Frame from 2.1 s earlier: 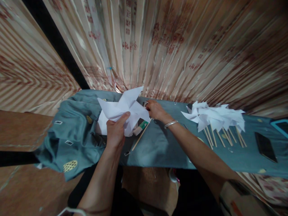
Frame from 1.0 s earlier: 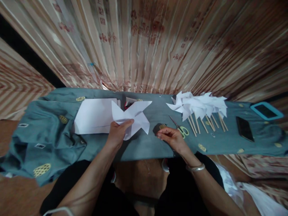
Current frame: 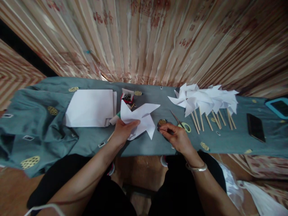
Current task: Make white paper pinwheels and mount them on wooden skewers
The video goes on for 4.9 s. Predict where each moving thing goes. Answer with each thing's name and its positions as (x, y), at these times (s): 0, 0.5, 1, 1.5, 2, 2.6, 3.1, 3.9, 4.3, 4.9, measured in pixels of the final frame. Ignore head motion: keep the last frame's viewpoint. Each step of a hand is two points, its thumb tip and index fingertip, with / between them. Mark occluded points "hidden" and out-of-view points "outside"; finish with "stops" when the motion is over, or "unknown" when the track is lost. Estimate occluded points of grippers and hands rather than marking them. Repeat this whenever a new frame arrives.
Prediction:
white paper pinwheel: (139, 119) (146, 125) (145, 128) (147, 129) (149, 131) stops
small metal thumbtack: hidden (158, 135) (154, 138) (153, 135) (153, 138) (152, 138) (153, 139) (151, 139) stops
left hand: (142, 121)/(139, 117) (147, 127)/(145, 126) (147, 131)/(146, 128) (149, 134)/(147, 133) (151, 137)/(147, 137) (150, 137)/(146, 139) (149, 138)/(147, 139) (148, 138)/(150, 137) (149, 138)/(151, 137) (147, 138)/(144, 140)
right hand: (161, 131)/(160, 130) (159, 138)/(159, 138) (155, 139)/(155, 141) (153, 138)/(155, 136) (154, 140)/(156, 138) (154, 140)/(156, 139) (154, 141)/(156, 140) (152, 141)/(154, 140) stops

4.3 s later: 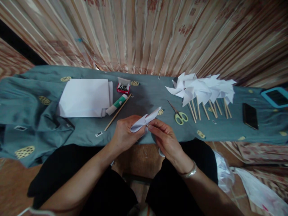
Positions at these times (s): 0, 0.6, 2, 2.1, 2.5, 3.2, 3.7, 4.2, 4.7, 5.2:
white paper pinwheel: (145, 122) (144, 121) (155, 116) stops
small metal thumbtack: (147, 126) (147, 125) (161, 122) (160, 122) (160, 122) (161, 125) (160, 124) (160, 125) (158, 124) (157, 123)
left hand: (145, 126)/(147, 124) (144, 125)/(141, 128) (158, 121)/(154, 117) (158, 122)/(154, 116) (158, 123)/(153, 116) (158, 124)/(155, 122) stops
right hand: (148, 127)/(149, 127) (148, 126)/(148, 126) (164, 124)/(163, 125) (163, 124)/(163, 125) (163, 125)/(163, 124) (164, 126)/(163, 126) (162, 126)/(164, 124) (162, 126)/(168, 122) (162, 125)/(168, 121) (161, 124)/(168, 118)

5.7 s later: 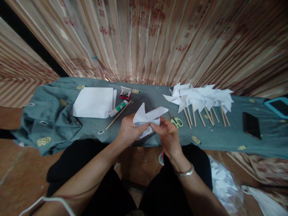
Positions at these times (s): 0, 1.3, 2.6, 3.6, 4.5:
white paper pinwheel: (148, 120) (149, 122) (152, 124) stops
left hand: (148, 124)/(146, 123) (148, 125)/(146, 126) (148, 126)/(144, 132) stops
right hand: (151, 124)/(155, 118) (151, 126)/(151, 123) (150, 127)/(150, 124) stops

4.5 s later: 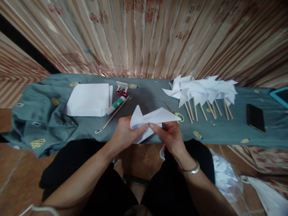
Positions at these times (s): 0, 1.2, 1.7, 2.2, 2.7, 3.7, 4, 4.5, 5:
white paper pinwheel: (150, 122) (148, 124) (147, 124) (146, 125) (146, 125) (150, 128) (157, 123) (144, 138) (145, 140)
wooden skewer: (116, 112) (116, 112) (116, 112) (116, 112) (116, 112) (116, 112) (116, 112) (118, 107) (119, 107)
left hand: (147, 126)/(143, 129) (150, 127)/(146, 123) (150, 128)/(148, 124) (149, 128)/(147, 126) (149, 128)/(147, 123) (151, 131)/(150, 128) (134, 127)/(133, 119) (119, 110)/(123, 107) (120, 110)/(124, 107)
right hand: (150, 125)/(149, 123) (151, 124)/(154, 129) (150, 125)/(151, 127) (148, 124)/(148, 125) (149, 127)/(150, 126) (153, 128)/(153, 125) (160, 124)/(159, 121) (148, 137)/(146, 137) (149, 140)/(147, 141)

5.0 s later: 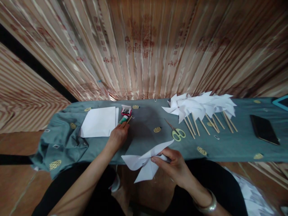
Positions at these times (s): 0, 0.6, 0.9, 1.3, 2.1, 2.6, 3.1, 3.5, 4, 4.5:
white paper pinwheel: (148, 159) (144, 160) (151, 148) (156, 146) (158, 149) (158, 149) (158, 149) (158, 150) (158, 150) (157, 146)
wooden skewer: (125, 127) (126, 128) (137, 136) (145, 140) (156, 138) (157, 139) (157, 139) (157, 140) (157, 140) hidden
left hand: (126, 129)/(129, 126) (130, 124)/(131, 126) (146, 128)/(146, 128) (151, 136)/(150, 137) (156, 141)/(154, 142) (156, 142)/(155, 143) (156, 146)/(153, 144) stops
right hand: (152, 158)/(150, 159) (147, 158)/(144, 158) (156, 146)/(154, 148) (167, 145)/(161, 143) (165, 145)/(161, 144) (167, 144)/(163, 142) (167, 143)/(163, 143) (166, 144)/(161, 144) (166, 145)/(162, 144) (162, 143)/(160, 143)

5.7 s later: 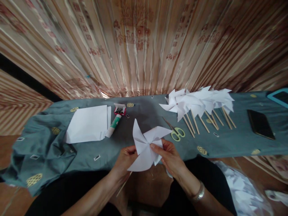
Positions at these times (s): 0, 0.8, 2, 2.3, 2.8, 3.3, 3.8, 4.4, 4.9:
white paper pinwheel: (148, 145) (149, 143) (136, 159) (133, 158) (133, 160) (133, 161) (134, 160) (134, 158) (133, 161)
wooden skewer: (127, 179) (129, 179) (133, 204) (132, 200) (134, 201) (133, 204) (133, 201) stops
left hand: (150, 153)/(148, 151) (150, 153)/(148, 149) (142, 178)/(138, 167) (137, 175)/(136, 168) (138, 176)/(136, 175) (135, 175)/(139, 184) (136, 173)/(139, 185) (136, 173)/(138, 181) (135, 172)/(138, 179)
right hand: (151, 145)/(150, 145) (151, 144)/(151, 145) (135, 163)/(138, 155) (134, 159)/(135, 156) (138, 159)/(139, 158) (138, 159)/(138, 160) (137, 159)/(135, 160) (138, 160)/(137, 158) (135, 159)/(139, 159)

